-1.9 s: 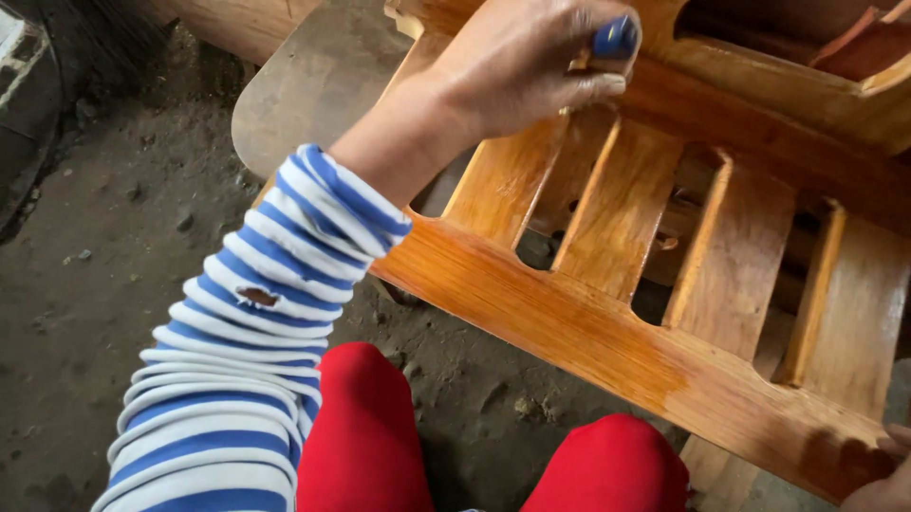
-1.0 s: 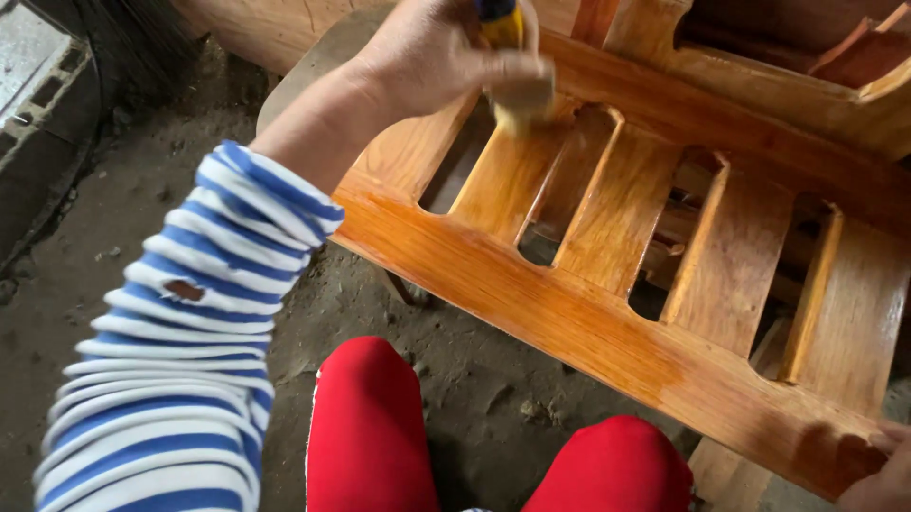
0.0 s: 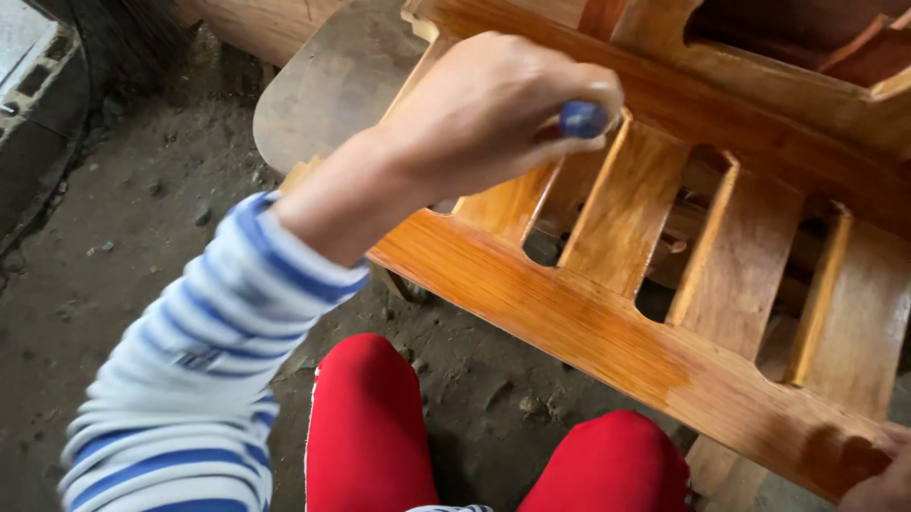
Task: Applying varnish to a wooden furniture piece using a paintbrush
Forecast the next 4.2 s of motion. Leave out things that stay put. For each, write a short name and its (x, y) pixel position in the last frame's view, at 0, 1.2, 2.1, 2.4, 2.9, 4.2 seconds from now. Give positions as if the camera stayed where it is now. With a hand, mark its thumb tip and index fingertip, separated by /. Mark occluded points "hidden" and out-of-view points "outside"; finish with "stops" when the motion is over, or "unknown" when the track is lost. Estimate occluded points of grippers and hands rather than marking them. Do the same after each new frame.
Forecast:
paintbrush with blue and yellow handle: (575, 124) (582, 119) (627, 135) (619, 123) (550, 130) (589, 93)
left hand: (598, 139)/(590, 132) (605, 122)/(589, 94) (619, 140)/(623, 117) (612, 133)/(614, 117) (570, 135)/(552, 137) (624, 84)/(593, 95)
right hand: (896, 429)/(866, 419) (898, 444)/(887, 419) outside/(891, 419) outside/(897, 416) (910, 439)/(868, 421) unknown

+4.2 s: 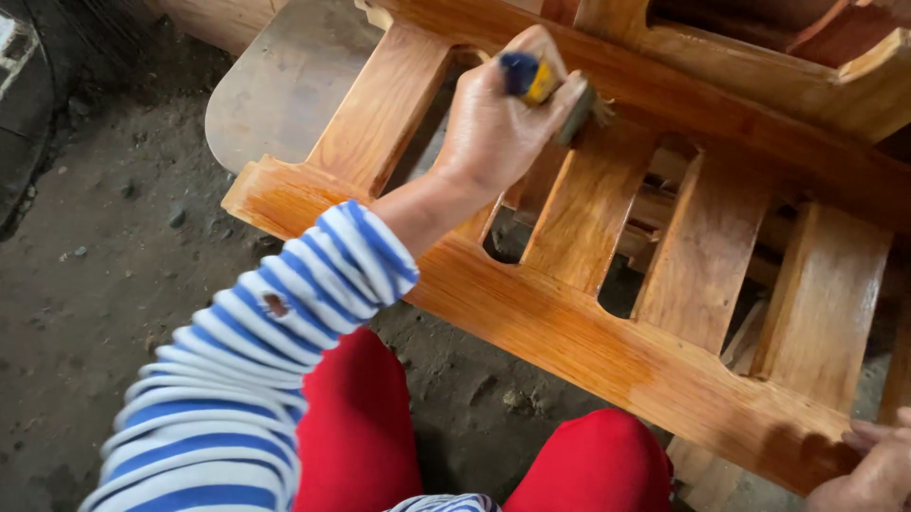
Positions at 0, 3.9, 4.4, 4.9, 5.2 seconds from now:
paintbrush with blue and yellow handle: (547, 91) (519, 232) (223, 110) (320, 199) (426, 277)
left hand: (582, 81)/(549, 94) (513, 245)/(511, 235) (252, 123)/(204, 125) (356, 203)/(351, 184) (458, 283)/(444, 279)

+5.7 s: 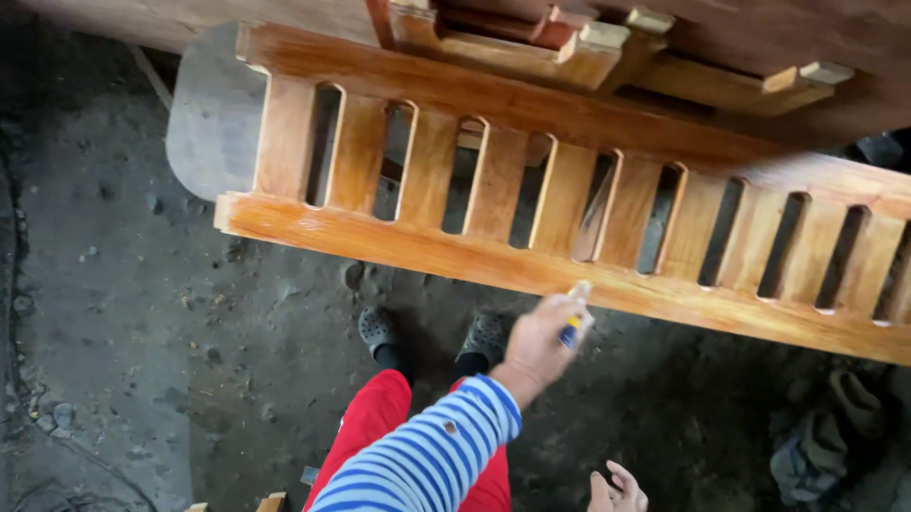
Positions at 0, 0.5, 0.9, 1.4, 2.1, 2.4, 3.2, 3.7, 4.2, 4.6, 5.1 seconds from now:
paintbrush with blue and yellow handle: (575, 316) (387, 273) (649, 316) (386, 285) (242, 192) (257, 193) (254, 198) (278, 75) (253, 174) (271, 128) (266, 164)
left hand: (582, 319)/(579, 315) (403, 269)/(399, 264) (652, 326)/(654, 318) (407, 281)/(406, 278) (257, 202)/(255, 197) (272, 203)/(276, 203) (247, 211)/(249, 210) (285, 69)/(280, 66) (268, 120)/(269, 115) (259, 186)/(266, 181) (268, 164)/(281, 157)
right hand: (597, 469)/(607, 465) (591, 459)/(595, 451) (601, 475)/(608, 471) (606, 440)/(608, 433) (475, 396)/(481, 386) (441, 383)/(449, 374) (398, 374)/(407, 366) (394, 423)/(404, 414) (372, 476)/(382, 463) (378, 399)/(388, 390) (388, 369)/(397, 362)

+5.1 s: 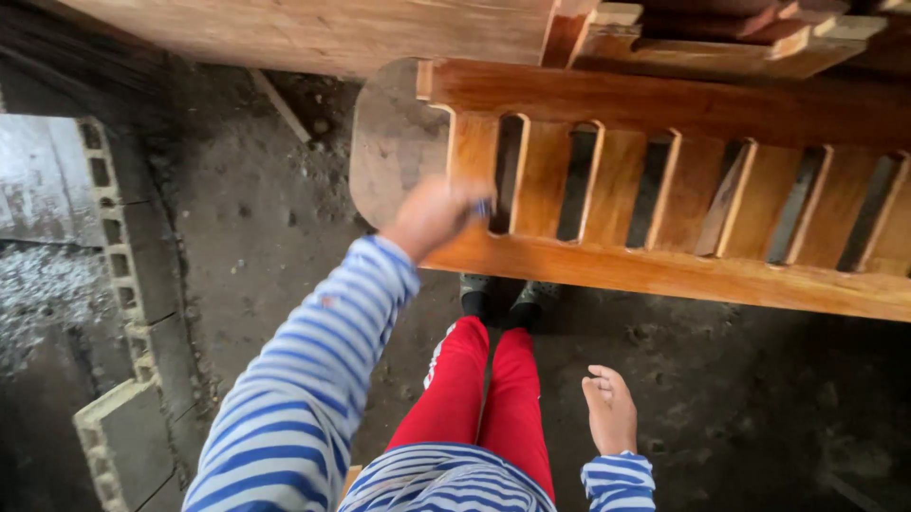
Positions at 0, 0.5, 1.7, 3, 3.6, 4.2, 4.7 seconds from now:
paintbrush with blue and yellow handle: (480, 208) (480, 222) (469, 148) (541, 267) (425, 250) (579, 299) (477, 216)
left hand: (481, 207)/(493, 200) (484, 246)/(489, 239) (483, 153)/(478, 152) (555, 263)/(548, 259) (436, 243)/(432, 241) (591, 300)/(588, 292) (497, 206)/(489, 214)
right hand: (589, 381)/(589, 371) (591, 387)/(591, 376) (583, 375)/(583, 366) (609, 373)/(607, 365) (605, 367)/(602, 357) (607, 363)/(604, 352) (611, 370)/(609, 362)

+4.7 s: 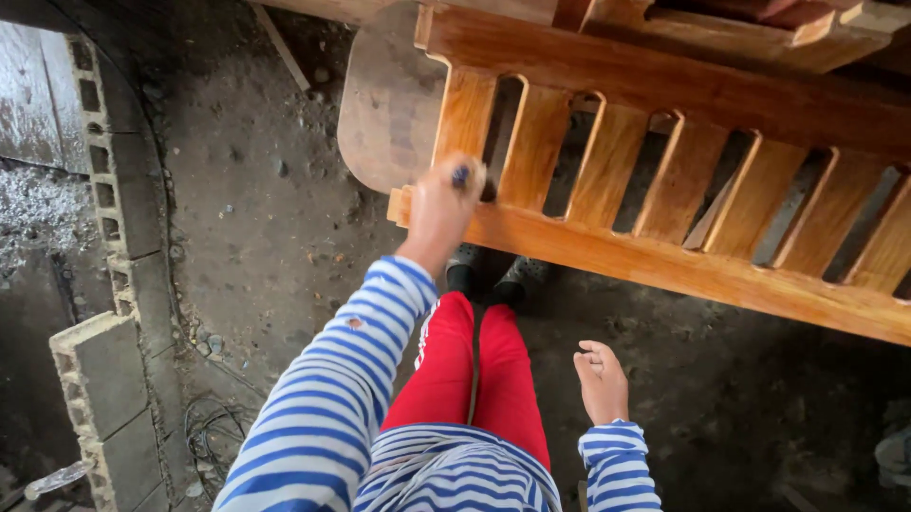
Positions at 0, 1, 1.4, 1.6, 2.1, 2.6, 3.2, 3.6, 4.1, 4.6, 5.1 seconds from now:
paintbrush with blue and yellow handle: (461, 178) (475, 115) (474, 161) (506, 84) (495, 80) (487, 106) (462, 63) (506, 151) (527, 133) (471, 139) (536, 268)
left hand: (483, 170)/(474, 178) (478, 99)/(471, 108) (483, 143)/(470, 156) (518, 63)/(493, 58) (509, 69)/(501, 80) (501, 93)/(495, 105) (472, 49)/(470, 53) (516, 155)/(517, 151) (545, 138)/(544, 139) (469, 152)/(487, 134) (565, 272)/(558, 266)
right hand: (580, 354)/(579, 347) (578, 357)/(577, 349) (560, 346)/(560, 337) (559, 351)/(559, 344) (553, 350)/(553, 341) (553, 344)/(554, 336) (551, 339)/(552, 330) (547, 339)/(549, 331) (557, 344)/(557, 336) (561, 346)/(564, 338) (566, 335)/(569, 328)

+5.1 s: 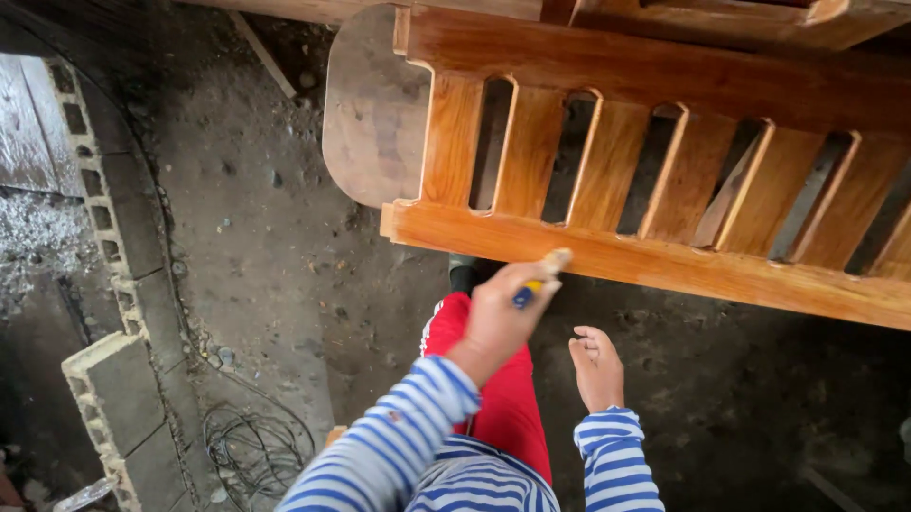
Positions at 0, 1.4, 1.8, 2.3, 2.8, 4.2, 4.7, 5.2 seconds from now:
paintbrush with blue and yellow handle: (537, 283) (464, 221) (494, 207) (399, 240) (541, 273) (419, 46) (579, 75) (409, 18)
left hand: (567, 285)/(560, 280) (474, 213)/(470, 210) (507, 202)/(501, 207) (412, 229)/(408, 230) (555, 273)/(552, 274) (434, 33)/(428, 32) (596, 74)/(602, 63) (427, 20)/(418, 2)
right hand: (574, 341)/(576, 332) (589, 349)/(591, 338) (593, 351)/(596, 341) (582, 345)/(583, 334) (595, 343)/(596, 333) (562, 316)/(561, 308) (569, 324)/(568, 318) (549, 289)/(549, 280)

